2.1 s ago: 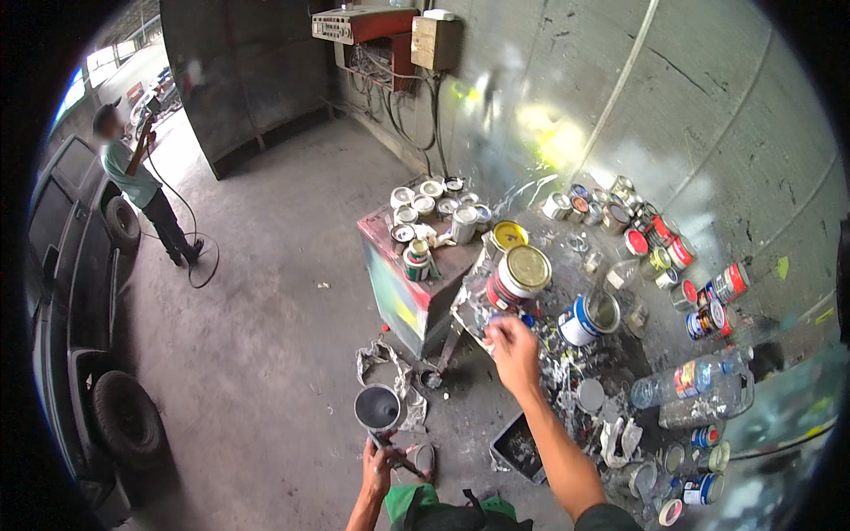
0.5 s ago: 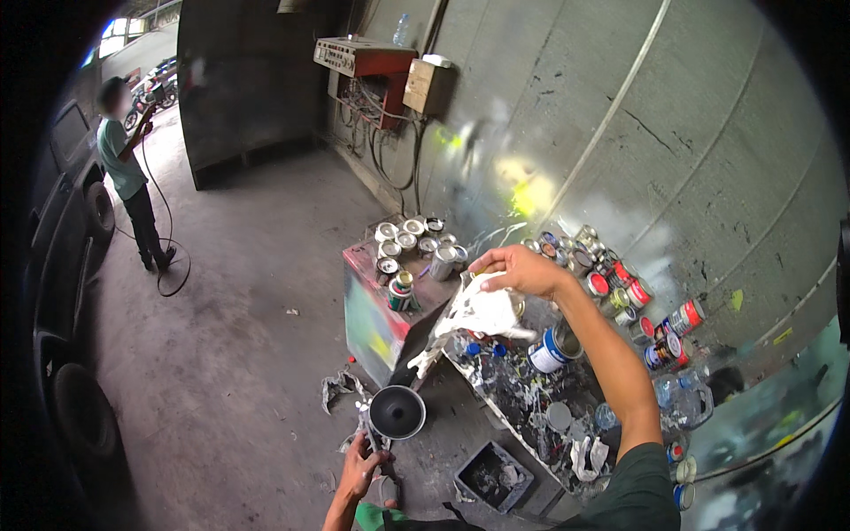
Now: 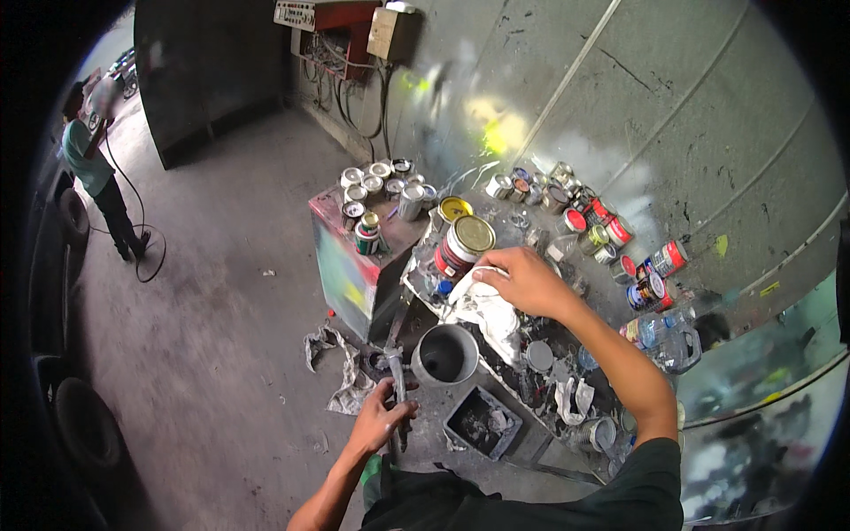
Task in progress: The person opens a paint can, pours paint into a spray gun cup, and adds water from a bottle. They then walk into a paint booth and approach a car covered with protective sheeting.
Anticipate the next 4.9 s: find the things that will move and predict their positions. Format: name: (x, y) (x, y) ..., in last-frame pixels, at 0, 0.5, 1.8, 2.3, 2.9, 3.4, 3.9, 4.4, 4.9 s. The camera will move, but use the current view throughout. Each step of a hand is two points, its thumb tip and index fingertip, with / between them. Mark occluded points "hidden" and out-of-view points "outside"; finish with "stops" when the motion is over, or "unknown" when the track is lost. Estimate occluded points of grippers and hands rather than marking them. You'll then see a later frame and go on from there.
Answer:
spray gun with gray cup: (432, 362) (437, 376) (445, 388) (450, 388) (451, 394) stops
white straining cloth: (485, 308) (463, 332) (479, 373) (489, 369) (493, 373) (496, 360) (497, 360) (496, 368) (498, 370)
left hand: (413, 405)/(410, 386) (437, 394)/(423, 384) (449, 409)/(444, 387) (456, 412)/(450, 391) (457, 416)/(451, 393) (468, 411)/(460, 388) (467, 409)/(457, 390) (466, 416)/(456, 396) (468, 417)/(460, 394)
right hand: (478, 279)/(481, 276) (461, 359)/(459, 340) (524, 335)/(529, 330) (481, 405)/(490, 381) (486, 415)/(504, 378) (491, 389)/(503, 376) (481, 392)/(487, 382) (478, 392)/(508, 369) (476, 394)/(507, 372)

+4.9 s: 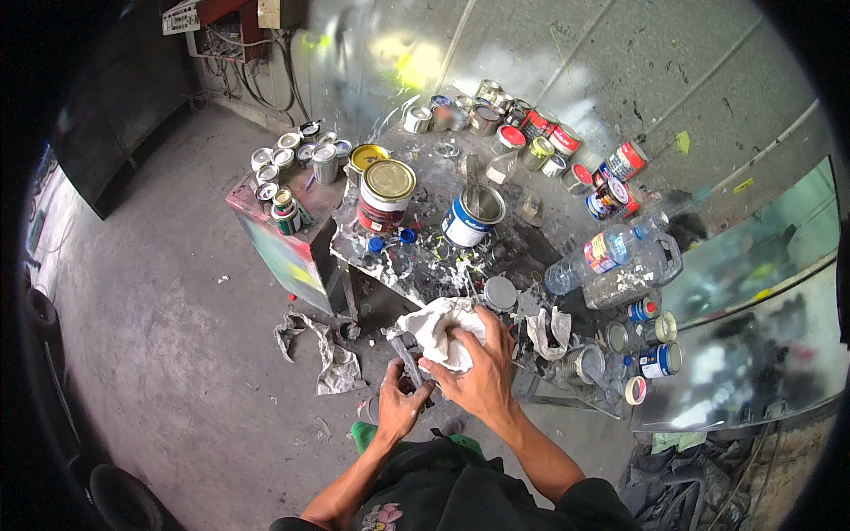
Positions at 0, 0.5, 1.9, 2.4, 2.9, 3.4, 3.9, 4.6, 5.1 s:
spray gun with gray cup: (412, 364) (414, 366) (456, 388) (454, 409) (451, 411) (449, 403) (448, 417) (447, 426) (444, 430)
white straining cloth: (444, 331) (445, 336) (464, 354) (462, 356) (453, 366) (450, 375) (441, 379) (437, 388) (441, 395)
left hand: (431, 384)/(417, 360) (435, 388)/(419, 361) (465, 416)/(475, 297) (457, 405)/(478, 298) (451, 409)/(462, 324) (452, 421)/(456, 343) (449, 423)/(445, 341) (449, 427)/(453, 350) (445, 433)/(454, 359)
right hand: (425, 363)/(455, 329) (434, 365)/(457, 332) (449, 390)/(480, 333) (448, 399)/(480, 325) (455, 458)/(482, 379) (434, 441)/(447, 391) (441, 444)/(452, 403) (460, 418)/(450, 400) (451, 449)/(455, 404)

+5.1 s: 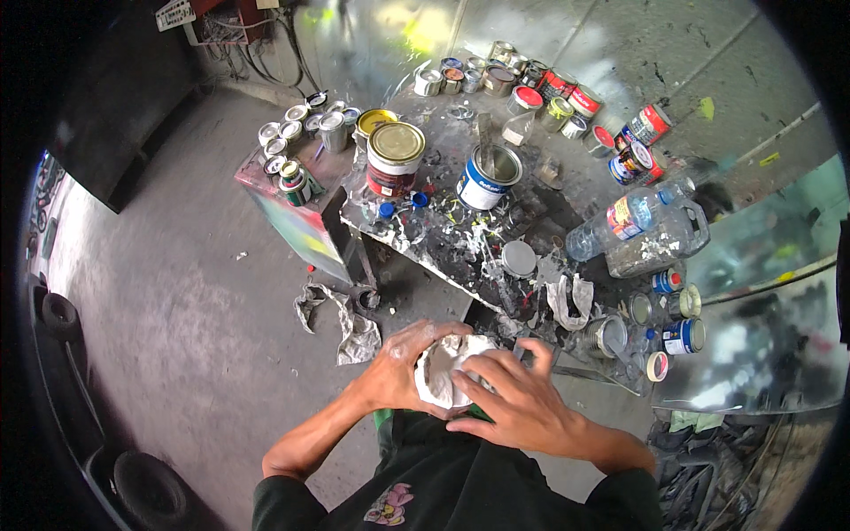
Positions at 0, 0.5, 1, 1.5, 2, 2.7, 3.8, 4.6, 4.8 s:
spray gun with gray cup: (452, 406) (452, 405) (457, 403) (428, 383) (384, 363) (390, 346) (458, 291) (477, 302) (478, 303)
white straining cloth: (449, 368) (450, 365) (450, 362) (424, 349) (373, 331) (381, 314) (454, 257) (471, 265) (472, 266)
open blue and white paint can: (489, 178) (489, 178) (489, 178) (489, 178) (489, 178) (487, 171) (512, 184) (522, 201) (524, 202)
flat stirring stick: (486, 145) (486, 145) (486, 145) (486, 145) (506, 147) (509, 148) (523, 149) (515, 163) (517, 164)
left hand: (453, 409)/(463, 330) (448, 405)/(458, 327) (453, 403)/(464, 327) (427, 389)/(421, 314) (393, 369)/(364, 301) (398, 352)/(369, 285) (461, 296)/(447, 221) (484, 300)/(469, 222) (483, 305)/(470, 223)
right hand: (458, 426)/(463, 379) (497, 385)/(493, 373) (477, 396)/(464, 376) (495, 225)/(511, 181) (492, 157)/(506, 139) (482, 199)/(506, 142) (535, 250)/(503, 141) (554, 267)/(504, 166) (557, 270)/(506, 167)

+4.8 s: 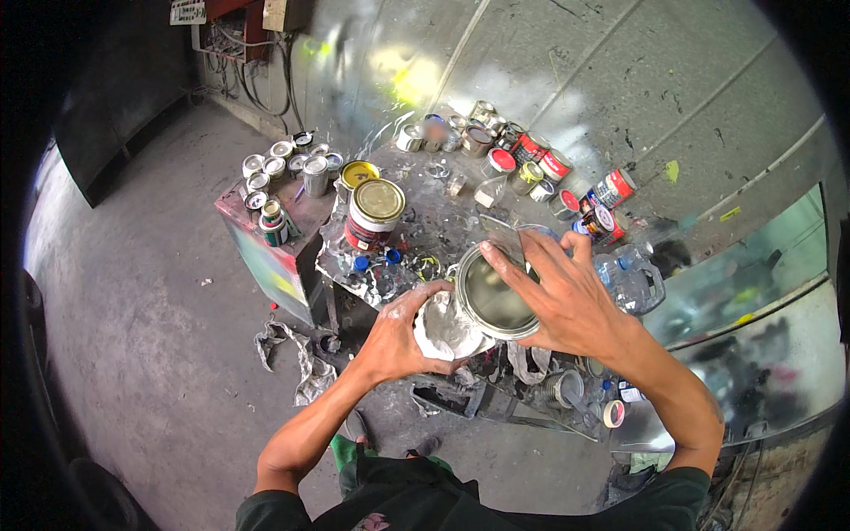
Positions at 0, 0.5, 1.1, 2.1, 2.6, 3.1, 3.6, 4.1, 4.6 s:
spray gun with gray cup: (452, 361) (453, 365) (464, 369) (474, 374) (474, 375) (478, 379) (484, 381) (493, 383) (502, 387)
white straining cloth: (448, 328) (452, 330) (464, 335) (475, 339) (476, 341) (481, 345) (488, 348) (497, 351) (508, 356)
open blue and white paint can: (507, 284) (516, 289) (532, 297) (547, 306) (548, 308) (555, 314) (565, 319) (574, 322) (586, 330)
flat stirring stick: (502, 247) (510, 250) (526, 258) (541, 269) (543, 271) (547, 276) (557, 283) (565, 287) (576, 297)
left hand: (456, 364)/(449, 288) (460, 365)/(454, 292) (470, 370)/(468, 297) (480, 375)/(480, 302) (481, 376)/(481, 304) (485, 381)/(486, 308) (493, 382)/(494, 314) (500, 386)/(503, 316) (509, 389)/(515, 321)
right hand: (525, 335)/(491, 247) (528, 342)/(498, 253) (538, 348)/(514, 259) (547, 356)/(524, 267) (547, 358)/(524, 269) (552, 357)/(535, 275) (559, 363)/(544, 281) (561, 373)/(550, 286) (571, 377)/(563, 294)

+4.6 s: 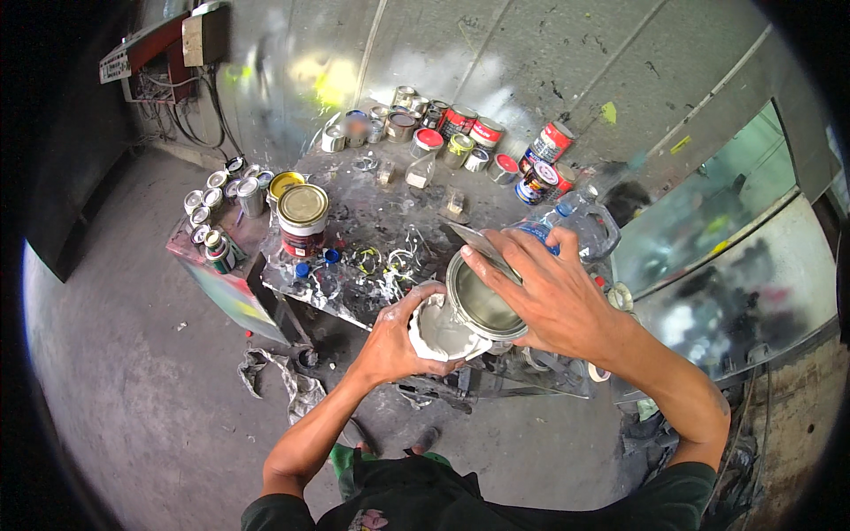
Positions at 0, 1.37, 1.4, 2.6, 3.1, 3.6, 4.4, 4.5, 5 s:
right hand: (517, 338)/(474, 251) (517, 341)/(474, 253) (517, 341)/(474, 253) (520, 327)/(478, 251) (520, 327)/(477, 251) (519, 328)/(474, 254) (518, 317)/(473, 257) stops

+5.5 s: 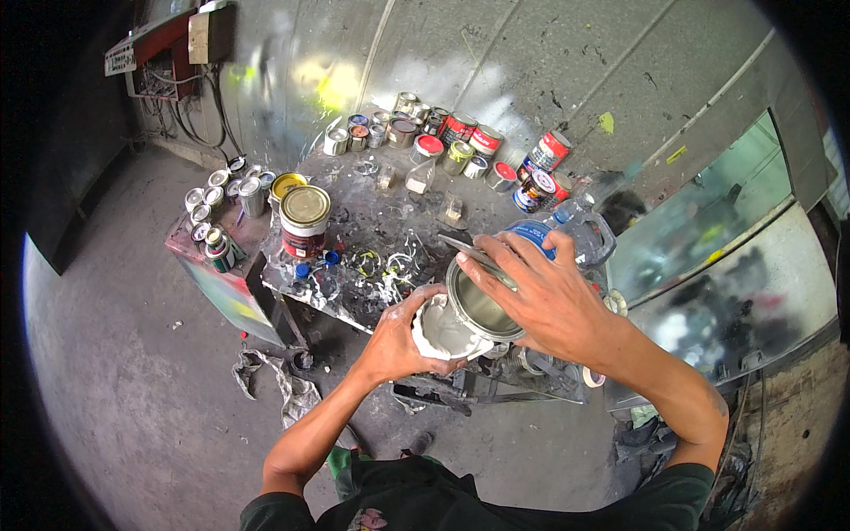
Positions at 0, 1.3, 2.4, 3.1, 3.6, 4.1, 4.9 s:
spray gun with gray cup: (449, 361) (424, 354) (343, 347) (408, 341) (435, 342) (446, 340) (450, 339)
white straining cloth: (448, 328) (423, 321) (339, 313) (408, 309) (436, 309) (446, 308) (450, 307)
open blue and white paint can: (501, 284) (490, 249) (403, 211) stops
flat stirring stick: (477, 258) (509, 214) (429, 192) stops
clear plastic bottle with blue neck and label: (559, 220) (559, 220) (559, 220) (548, 237) (538, 277) (541, 274) (545, 270)
left hand: (456, 364)/(446, 292) (432, 354)/(423, 286) (357, 342)/(327, 280) (416, 342)/(400, 275) (442, 343)/(436, 276) (452, 343)/(448, 276) (455, 341)/(452, 275)
right hand: (516, 306)/(472, 260) (493, 301)/(498, 197) (464, 229)/(490, 229) (527, 264)/(558, 224) (546, 316)/(535, 253) (556, 317)/(539, 257) (562, 313)/(543, 254)

